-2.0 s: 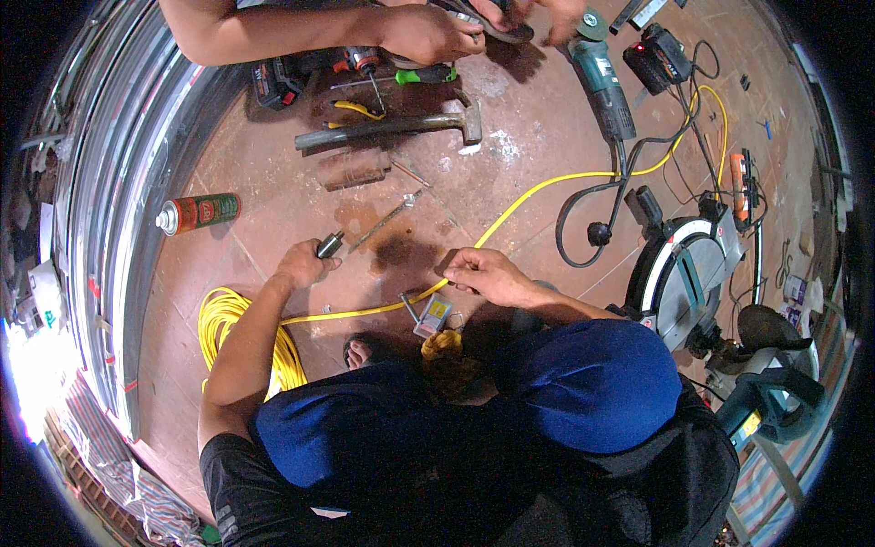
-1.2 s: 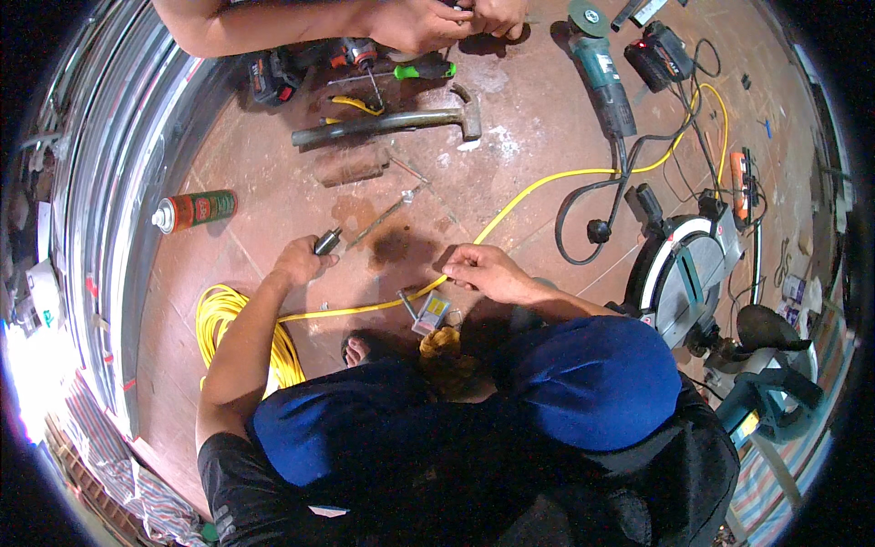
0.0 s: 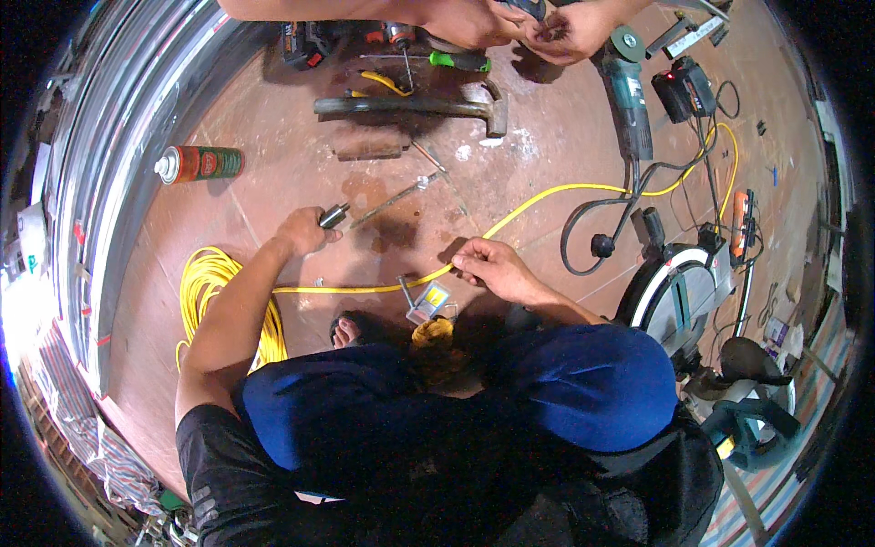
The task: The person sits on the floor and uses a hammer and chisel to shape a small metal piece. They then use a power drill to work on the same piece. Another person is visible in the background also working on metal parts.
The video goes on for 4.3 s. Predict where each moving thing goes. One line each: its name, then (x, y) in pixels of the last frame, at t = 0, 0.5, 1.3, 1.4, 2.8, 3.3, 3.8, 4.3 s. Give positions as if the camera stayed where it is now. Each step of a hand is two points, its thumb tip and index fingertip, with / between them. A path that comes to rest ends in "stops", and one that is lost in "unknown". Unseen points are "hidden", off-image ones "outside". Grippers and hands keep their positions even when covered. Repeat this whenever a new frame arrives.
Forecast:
dark metal cylinder with a short pin: (332, 216) (334, 216) (335, 220) (334, 216) (341, 202) stops
left hand: (338, 236)/(322, 230) (340, 236)/(323, 226) (339, 239)/(323, 229) (339, 238)/(323, 228) (334, 223)/(324, 212) stops
right hand: (456, 262)/(458, 266) (457, 261)/(458, 267) (458, 264)/(459, 270) (458, 263)/(459, 269) (491, 258)/(498, 279) (494, 244)/(503, 272) stops

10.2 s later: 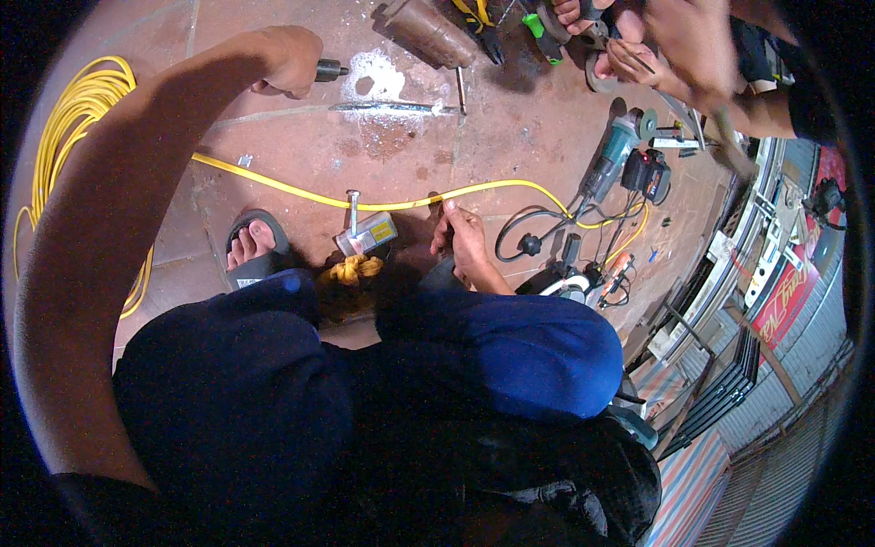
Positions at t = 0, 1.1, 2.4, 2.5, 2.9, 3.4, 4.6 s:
dark metal cylinder with a short pin: (327, 70) (326, 69) (311, 73) (306, 74) (291, 72) stops
thin silver metal rod: hidden hidden (565, 97) (565, 97) (561, 97) (614, 141) (671, 120)
left hand: (293, 94)/(280, 77) (289, 90)/(280, 76) (284, 89)/(276, 74) (283, 91)/(274, 75) (275, 92)/(270, 69) stops
right hand: (452, 199)/(445, 229) (451, 199)/(445, 228) (446, 199)/(442, 225) (454, 195)/(450, 217) (555, 104)/(552, 118) (606, 130)/(602, 129) (684, 130)/(673, 132)

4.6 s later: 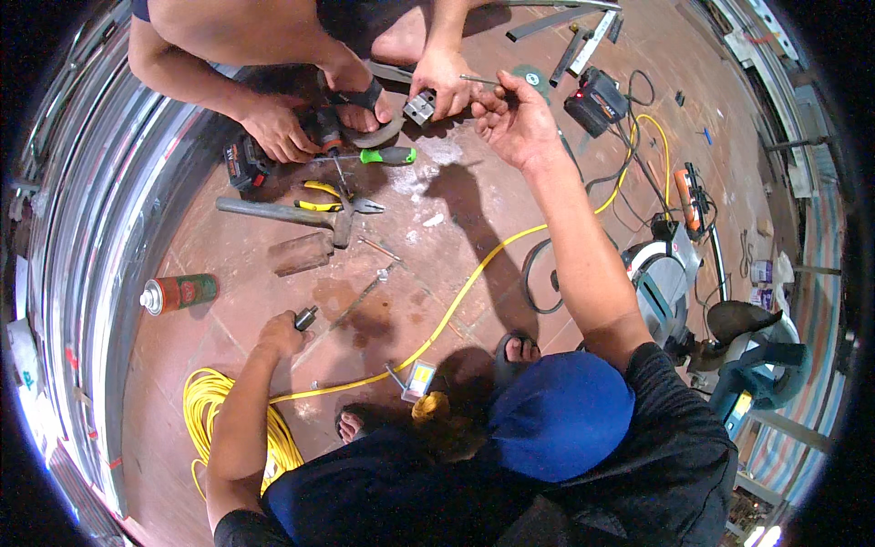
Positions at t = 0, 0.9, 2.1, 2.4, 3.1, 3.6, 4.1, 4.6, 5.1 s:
thin silver metal rod: (491, 82) (482, 198) stops
right hand: (504, 72)/(499, 89) (445, 334)/(456, 338) (436, 330)/(448, 337) stops

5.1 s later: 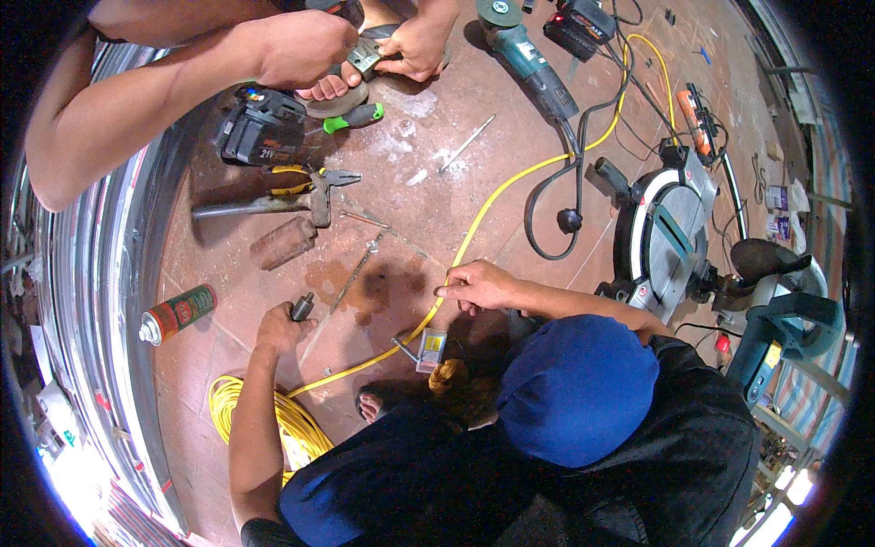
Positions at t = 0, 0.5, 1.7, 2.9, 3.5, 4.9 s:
right hand: (440, 293)/(457, 299) (440, 293)/(458, 298) (440, 293)/(458, 299) (447, 327)/(456, 316) (447, 324)/(458, 314) (457, 347)/(470, 334)

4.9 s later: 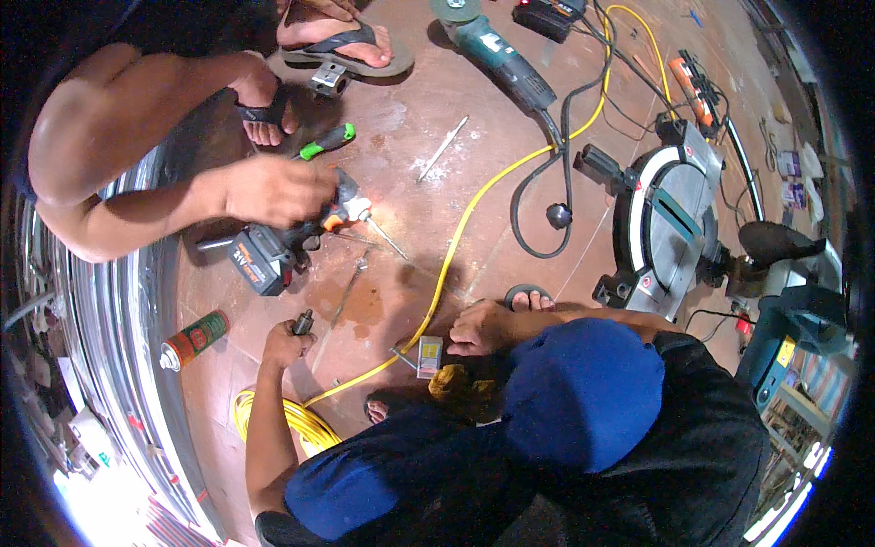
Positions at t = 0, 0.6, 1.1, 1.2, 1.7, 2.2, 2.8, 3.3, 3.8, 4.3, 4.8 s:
dark metal cylinder with a short pin: (302, 324) (309, 320) (302, 313) (295, 310) (305, 312) (349, 325) (372, 336) (369, 336) (376, 341) stops
left hand: (315, 339)/(305, 341) (319, 335)/(309, 335) (314, 323)/(298, 321) (307, 318)/(293, 320) (311, 321)/(302, 319) (362, 342)/(354, 322) (383, 362)/(378, 341) (358, 351)/(341, 345) (387, 360)/(371, 340) (399, 369)/(389, 346) (390, 363)/(383, 334)
right hand: (456, 352)/(468, 338) (475, 341)/(483, 329) (477, 333)/(482, 322) (478, 333)/(482, 322) (487, 345)/(487, 335) (429, 334)/(423, 320) (388, 342)/(374, 314) (390, 339)/(377, 311) (383, 346)/(372, 324) (386, 345)/(369, 324) (392, 342)/(378, 325)

